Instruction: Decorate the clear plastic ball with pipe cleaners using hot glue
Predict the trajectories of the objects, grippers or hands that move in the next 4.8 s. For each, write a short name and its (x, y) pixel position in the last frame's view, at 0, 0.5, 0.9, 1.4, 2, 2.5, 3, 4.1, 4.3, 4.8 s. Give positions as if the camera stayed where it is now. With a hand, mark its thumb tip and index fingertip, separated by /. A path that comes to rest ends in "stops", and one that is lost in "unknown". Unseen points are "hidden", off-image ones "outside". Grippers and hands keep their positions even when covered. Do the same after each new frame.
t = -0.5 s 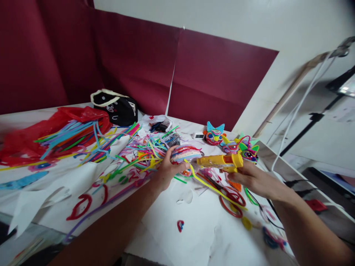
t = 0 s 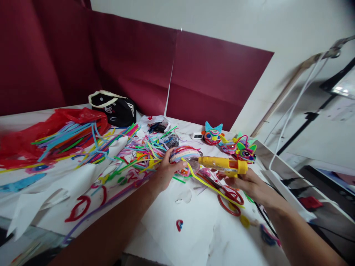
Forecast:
yellow hot glue gun: (223, 165) (218, 210) (205, 224) stops
long yellow pipe cleaner: (206, 185) (203, 185) (197, 189) (192, 172) (188, 164) stops
left hand: (187, 163)/(179, 148) (184, 158)/(177, 148) (184, 158)/(177, 149) (186, 161)/(177, 147) (188, 163)/(176, 147) (190, 167)/(176, 147) (187, 169)/(176, 147) (189, 170)/(178, 148) stops
right hand: (223, 179)/(225, 180) (224, 213)/(214, 202) (219, 226)/(203, 217) (197, 176)/(193, 172) (193, 172)/(189, 169) (193, 173)/(187, 169) (191, 175)/(186, 168) (190, 176)/(186, 171) (191, 176)/(186, 172) (192, 176)/(187, 177)

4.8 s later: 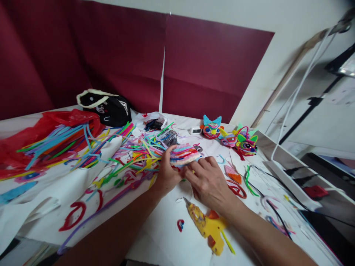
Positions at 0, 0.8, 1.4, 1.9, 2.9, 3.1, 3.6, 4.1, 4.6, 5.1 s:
clear plastic ball with pipe cleaner stripes: (184, 156) (184, 157) (185, 158) (186, 159) (186, 160) (186, 160) (186, 161) stops
long yellow pipe cleaner: (186, 160) (211, 199) (211, 200) (212, 200) (213, 201) (213, 201) (214, 201) (217, 203) stops
left hand: (189, 170)/(176, 147) (186, 164)/(175, 146) (188, 165)/(175, 146) (183, 160)/(176, 146) (183, 163)/(178, 146) stops
right hand: (190, 174)/(186, 175) (193, 166)/(197, 151) (192, 168)/(197, 153) stops

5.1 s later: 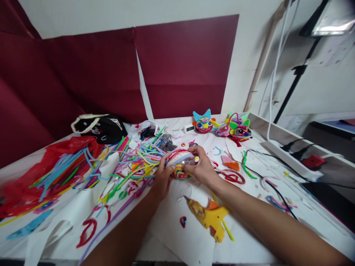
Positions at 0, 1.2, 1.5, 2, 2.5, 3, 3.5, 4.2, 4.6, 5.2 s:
left hand: (176, 166)/(171, 151) (176, 167)/(171, 153) (176, 168)/(171, 153) (176, 168)/(171, 153) (177, 169)/(171, 154) (176, 168)/(172, 153) (180, 168)/(172, 153) (182, 169)/(172, 153) (183, 170)/(173, 153) (179, 168)/(172, 153)

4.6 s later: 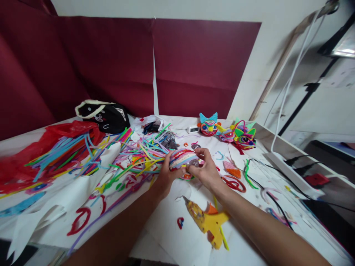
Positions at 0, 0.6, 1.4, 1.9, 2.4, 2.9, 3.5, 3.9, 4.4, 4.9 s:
left hand: (187, 169)/(176, 151) (183, 167)/(176, 151) (183, 168)/(175, 151) (182, 167)/(175, 150) (182, 167)/(175, 150) (184, 166)/(176, 150) (182, 165)/(175, 151) (180, 164)/(174, 152) (183, 163)/(174, 153) (180, 161)/(175, 153)

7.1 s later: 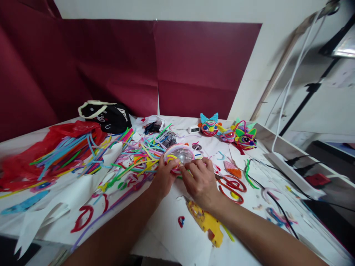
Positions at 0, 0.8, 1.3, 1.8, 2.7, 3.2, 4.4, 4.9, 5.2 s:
clear plastic ball with pipe cleaner stripes: (179, 157) (171, 154) (174, 154) (178, 157) (184, 162) (176, 155) (171, 156) stops
yellow hot glue gun: (206, 221) (206, 221) (206, 221) (206, 221) (206, 221) (206, 221) (207, 203) (192, 190) (191, 187)
long yellow pipe cleaner: (180, 163) (196, 179) (197, 177) (191, 170) (188, 171) (201, 176) (196, 173) (203, 177) (206, 176)
left hand: (179, 159)/(175, 154) (169, 153)/(164, 151) (171, 153)/(168, 150) unknown
right hand: (184, 170)/(178, 169) (205, 175)/(202, 177) (201, 181)/(199, 175) (197, 178)/(191, 170) (201, 180)/(187, 174) (209, 179)/(198, 173) (208, 213)/(200, 199) (190, 205)/(188, 195) (193, 199)/(189, 186)

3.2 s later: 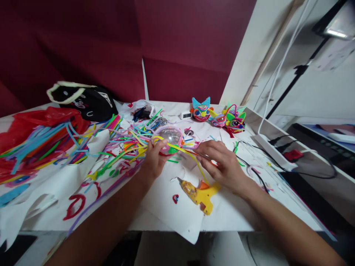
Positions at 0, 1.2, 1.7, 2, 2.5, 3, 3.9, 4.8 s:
yellow hot glue gun: (199, 194) (200, 180) (186, 170) (185, 168) (181, 167) stops
long yellow pipe cleaner: (193, 157) (187, 156) (194, 159) (198, 157) (199, 161) stops
left hand: (169, 140)/(162, 136) (161, 139)/(154, 137) stops
right hand: (200, 160)/(190, 155) (199, 189)/(191, 178) (183, 184)/(180, 176) (185, 179)/(181, 167) (184, 178)/(178, 167) (181, 176)/(178, 173) (182, 177)/(182, 179) (182, 178)/(183, 179)

